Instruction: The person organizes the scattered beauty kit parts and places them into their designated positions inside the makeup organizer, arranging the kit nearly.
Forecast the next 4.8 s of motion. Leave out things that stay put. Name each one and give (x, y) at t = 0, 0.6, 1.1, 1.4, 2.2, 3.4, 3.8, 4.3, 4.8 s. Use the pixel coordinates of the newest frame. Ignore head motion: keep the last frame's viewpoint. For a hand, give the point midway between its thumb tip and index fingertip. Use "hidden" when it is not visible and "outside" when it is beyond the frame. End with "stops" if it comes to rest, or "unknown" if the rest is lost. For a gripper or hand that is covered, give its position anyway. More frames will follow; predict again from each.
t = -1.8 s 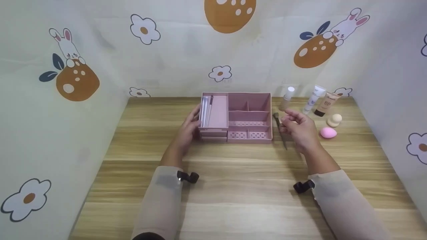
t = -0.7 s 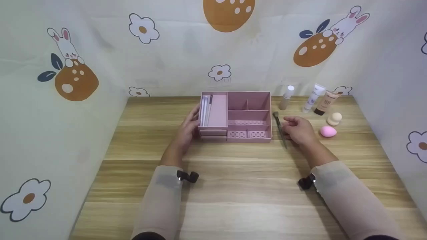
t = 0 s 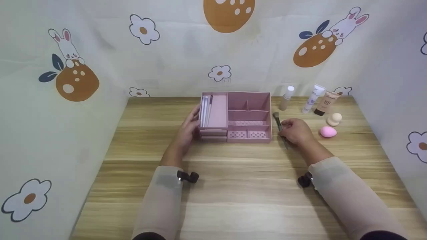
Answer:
green makeup brush: (281, 130) (281, 130) (280, 130) (280, 129) (284, 119) (252, 108) (238, 109) (228, 106) (221, 105)
right hand: (278, 131) (277, 132) (277, 133) (277, 130) (281, 119) (249, 110) (235, 110) (225, 107) (218, 106)

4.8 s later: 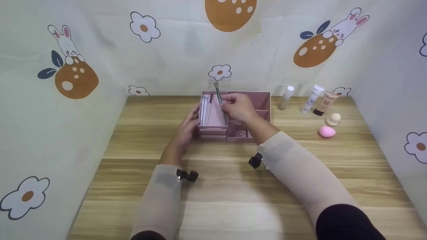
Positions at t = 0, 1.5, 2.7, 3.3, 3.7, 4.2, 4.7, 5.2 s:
right hand: (218, 105) (222, 107) (272, 116) (300, 121) (313, 123) (324, 122) (329, 125) (327, 130)

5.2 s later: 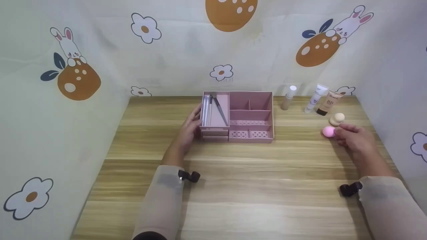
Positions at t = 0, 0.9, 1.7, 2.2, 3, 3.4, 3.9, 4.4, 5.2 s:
pink makeup sponge: (330, 132) (325, 132) (308, 129) (295, 129) (266, 128) (255, 127) (248, 126) (242, 128) (238, 132)
right hand: (330, 130) (323, 132) (307, 129) (294, 130) (265, 129) (255, 128) (247, 127) (240, 129) (237, 134)

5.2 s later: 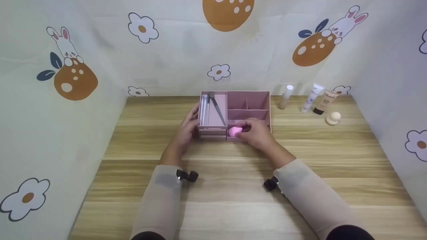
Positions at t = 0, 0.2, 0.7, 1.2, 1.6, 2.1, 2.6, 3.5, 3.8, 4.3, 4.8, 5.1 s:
right hand: (234, 133) (235, 133) (240, 131) (249, 129) (267, 125) (292, 122) (314, 120) (336, 116) (337, 114) (331, 116) (330, 116) (326, 116)

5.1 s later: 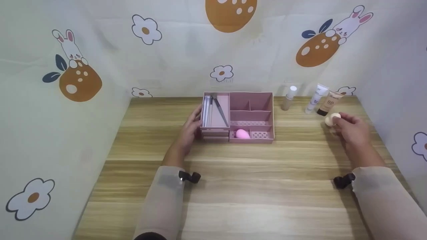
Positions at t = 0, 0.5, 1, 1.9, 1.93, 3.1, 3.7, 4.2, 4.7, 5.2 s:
beige gourd-shaped makeup sponge: (333, 119) (320, 117) (309, 116) (283, 115) (282, 114) (263, 121) (257, 129) (255, 133) (257, 133) (260, 135)
right hand: (330, 117) (319, 115) (309, 115) (283, 112) (282, 112) (262, 120) (257, 130) (256, 133) (258, 133) (262, 131)

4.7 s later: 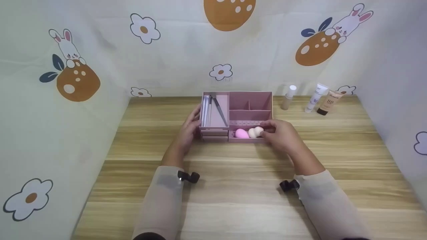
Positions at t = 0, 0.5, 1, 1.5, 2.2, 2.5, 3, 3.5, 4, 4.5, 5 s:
right hand: (257, 132) (262, 130) (264, 128) (273, 122) (305, 115) (320, 114) (333, 105) (333, 97) (331, 98) (334, 100) (329, 102)

